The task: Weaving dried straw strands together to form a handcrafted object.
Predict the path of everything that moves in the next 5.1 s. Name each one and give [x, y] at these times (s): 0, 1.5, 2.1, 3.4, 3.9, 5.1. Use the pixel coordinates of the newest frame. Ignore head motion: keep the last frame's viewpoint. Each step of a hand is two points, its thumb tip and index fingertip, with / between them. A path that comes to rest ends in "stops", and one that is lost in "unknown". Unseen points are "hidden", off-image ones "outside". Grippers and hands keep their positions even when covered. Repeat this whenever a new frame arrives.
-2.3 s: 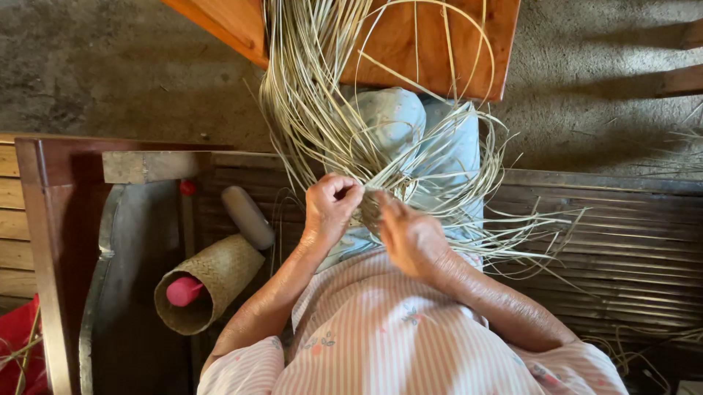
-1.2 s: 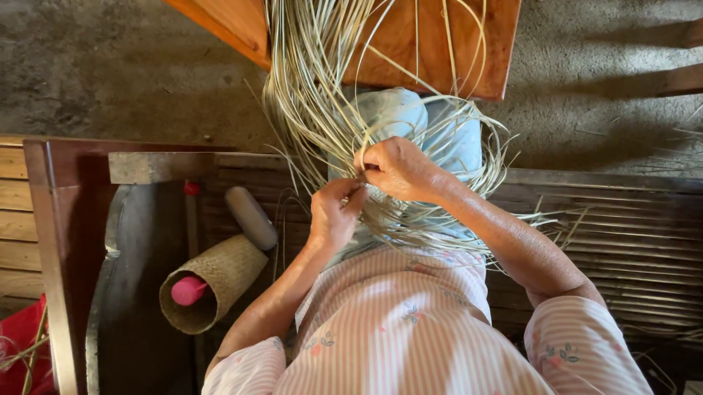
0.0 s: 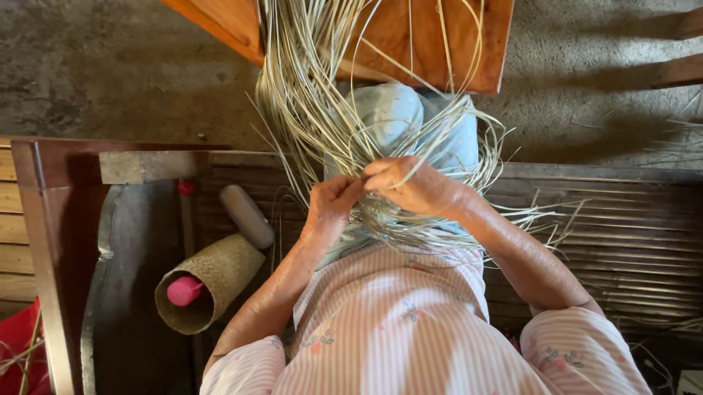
partly woven straw piece with long loose strands: [379, 204] [374, 196] [401, 194] [384, 161] [378, 160] [384, 149]
left hand: [361, 182]/[367, 190] [313, 219]/[325, 231] outside [377, 160]/[371, 158] [379, 146]/[374, 164] [388, 161]/[379, 156]
right hand: [376, 193]/[363, 193] [375, 238]/[387, 226] [401, 225]/[398, 223] [386, 145]/[386, 138] [386, 142]/[396, 151] [390, 140]/[398, 144]

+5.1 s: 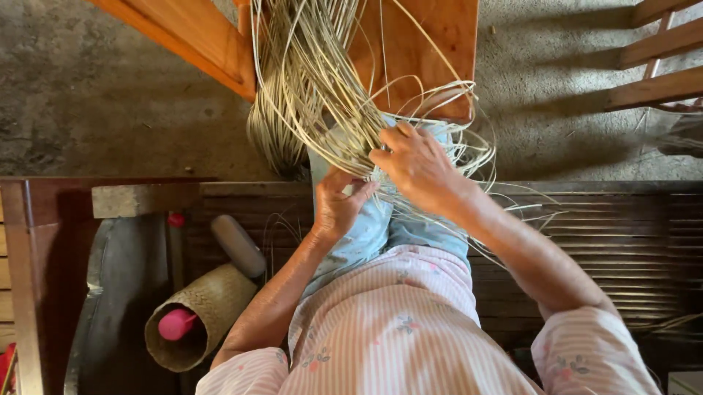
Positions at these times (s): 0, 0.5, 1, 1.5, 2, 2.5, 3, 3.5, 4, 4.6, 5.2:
partly woven straw piece with long loose strands: [373, 171] [374, 176] [380, 171] [387, 170] [386, 176] [384, 172] [380, 170] [380, 170] [385, 171] [389, 164] [390, 168]
left hand: [377, 182]/[368, 178] [378, 158]/[363, 183] [374, 161]/[367, 175] [388, 168]/[382, 158] [393, 175]/[374, 162] [375, 163]/[374, 163] [385, 159]/[382, 149] [387, 152]/[387, 138] [373, 154]/[370, 142] [383, 158]/[378, 155] [389, 161]/[383, 158]
right hand: [379, 162]/[386, 166] [383, 157]/[392, 165] [386, 199]/[393, 199] [387, 209]/[387, 207] [368, 155]/[382, 157] [358, 155]/[362, 151] [387, 154]/[392, 156] [387, 155]/[393, 161] [395, 204]/[401, 207] [399, 192]/[406, 195] [395, 200]/[402, 205]

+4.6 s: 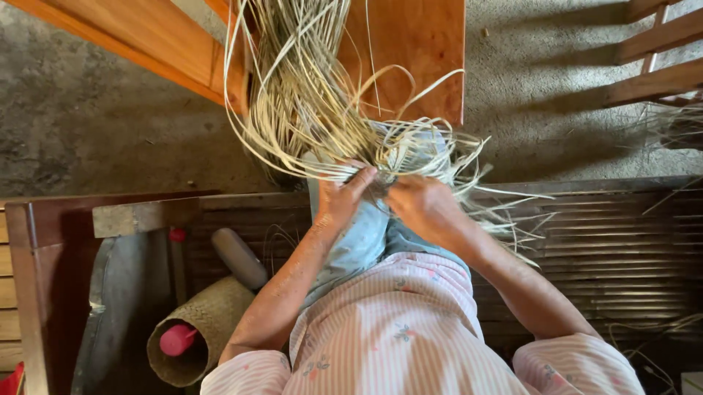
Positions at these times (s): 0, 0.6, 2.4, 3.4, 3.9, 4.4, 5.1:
partly woven straw piece with long loose strands: [380, 173] [381, 178] [386, 171] [358, 189] stops
left hand: [374, 168]/[369, 165] [379, 170]/[373, 168] [378, 188]/[325, 197] [343, 199]/[338, 207] [318, 189]/[313, 207] [349, 201]/[341, 204] [341, 197]/[340, 196]
right hand: [391, 201]/[398, 203] [388, 209]/[395, 213] [372, 189]/[342, 187] [345, 216]/[368, 198] [339, 214]/[369, 199] [348, 208]/[372, 191] [351, 209]/[353, 191]

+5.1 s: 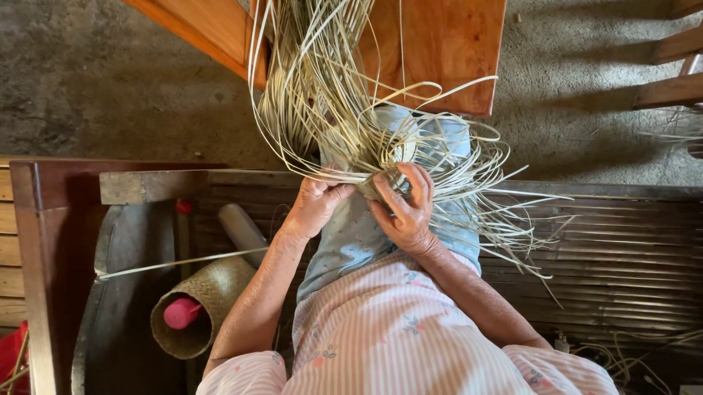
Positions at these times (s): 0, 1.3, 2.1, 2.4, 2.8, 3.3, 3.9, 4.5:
partly woven straw piece with long loose strands: [380, 176] [387, 170] [389, 178] [391, 176] [392, 175] [392, 166] [380, 167] [383, 165]
left hand: [362, 183]/[360, 182] [366, 183]/[369, 185] [374, 179]/[371, 191] [379, 184]/[379, 183] [379, 185]/[377, 183] [372, 183]/[364, 190] [379, 185]/[377, 188] [372, 186]/[373, 187]
right hand: [371, 196]/[376, 179] [371, 202]/[375, 202] [389, 202]/[393, 204] [387, 198]/[401, 205] [385, 201]/[387, 203] [380, 198]/[377, 183] [381, 181]/[373, 175] [382, 187]/[378, 182]

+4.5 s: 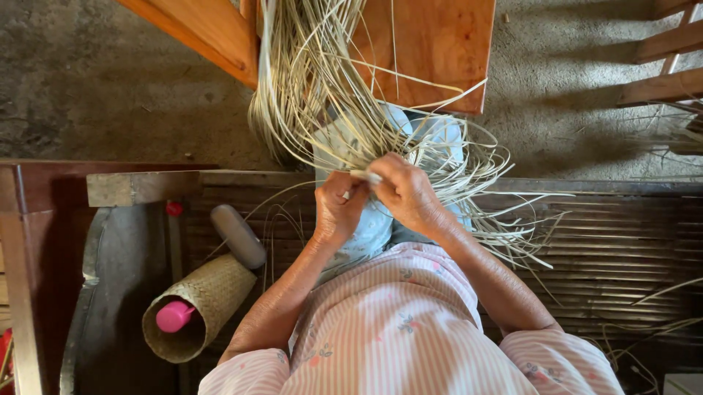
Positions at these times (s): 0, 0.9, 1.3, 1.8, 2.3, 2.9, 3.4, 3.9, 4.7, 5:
partly woven straw piece with long loose strands: [376, 162] [377, 166] [386, 172] [386, 174] [389, 174] [387, 169] [384, 167] [381, 167] [391, 165] [393, 167]
left hand: [365, 183]/[366, 184] [370, 180]/[371, 187] [376, 181]/[362, 187] [382, 187]/[382, 185] [382, 185]/[378, 188] [377, 179]/[370, 180] [376, 176]/[379, 180] [375, 177]/[375, 176] [378, 169]/[370, 170] [388, 177]/[382, 173]
right hand: [374, 184]/[370, 179] [378, 199]/[381, 195] [374, 218]/[378, 217] [393, 192]/[410, 195] [390, 203]/[403, 204] [392, 193]/[385, 188] [377, 187]/[380, 180] [378, 186]/[378, 180] [396, 201]/[405, 190] [393, 187]/[405, 180]

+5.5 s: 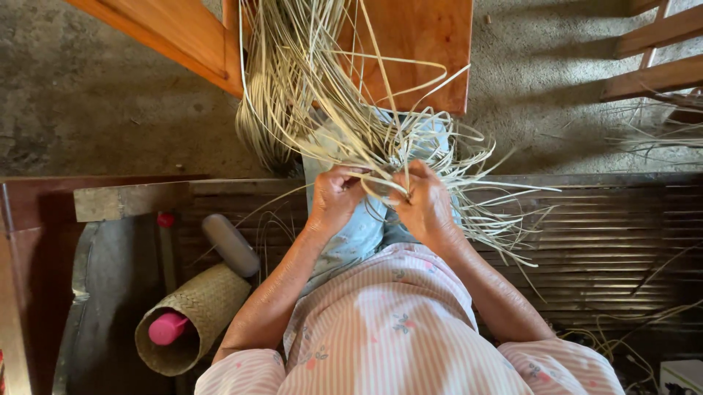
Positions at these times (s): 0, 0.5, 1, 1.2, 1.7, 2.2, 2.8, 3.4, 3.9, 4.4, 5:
partly woven straw piece with long loose strands: [382, 169] [382, 165] [377, 164] [369, 164] [369, 164] [367, 163] [378, 172] [378, 170] [376, 169] stops
left hand: [382, 178]/[378, 178] [379, 180]/[373, 177] [364, 177]/[362, 177] [369, 176]/[363, 172] [367, 177]/[366, 176] [366, 176]/[351, 170] [360, 175]/[360, 177] [377, 179]/[374, 173] [371, 180]/[364, 177] [366, 173]/[356, 177] [364, 175]/[356, 182]
right hand: [393, 191]/[396, 187] [377, 197]/[386, 200] [368, 181]/[368, 172] [373, 175]/[380, 173] [372, 176]/[375, 177] [372, 181]/[365, 172] [365, 222]/[381, 219] [371, 190]/[385, 201] [374, 186]/[387, 205] [368, 176]/[386, 195] [369, 169]/[375, 179]

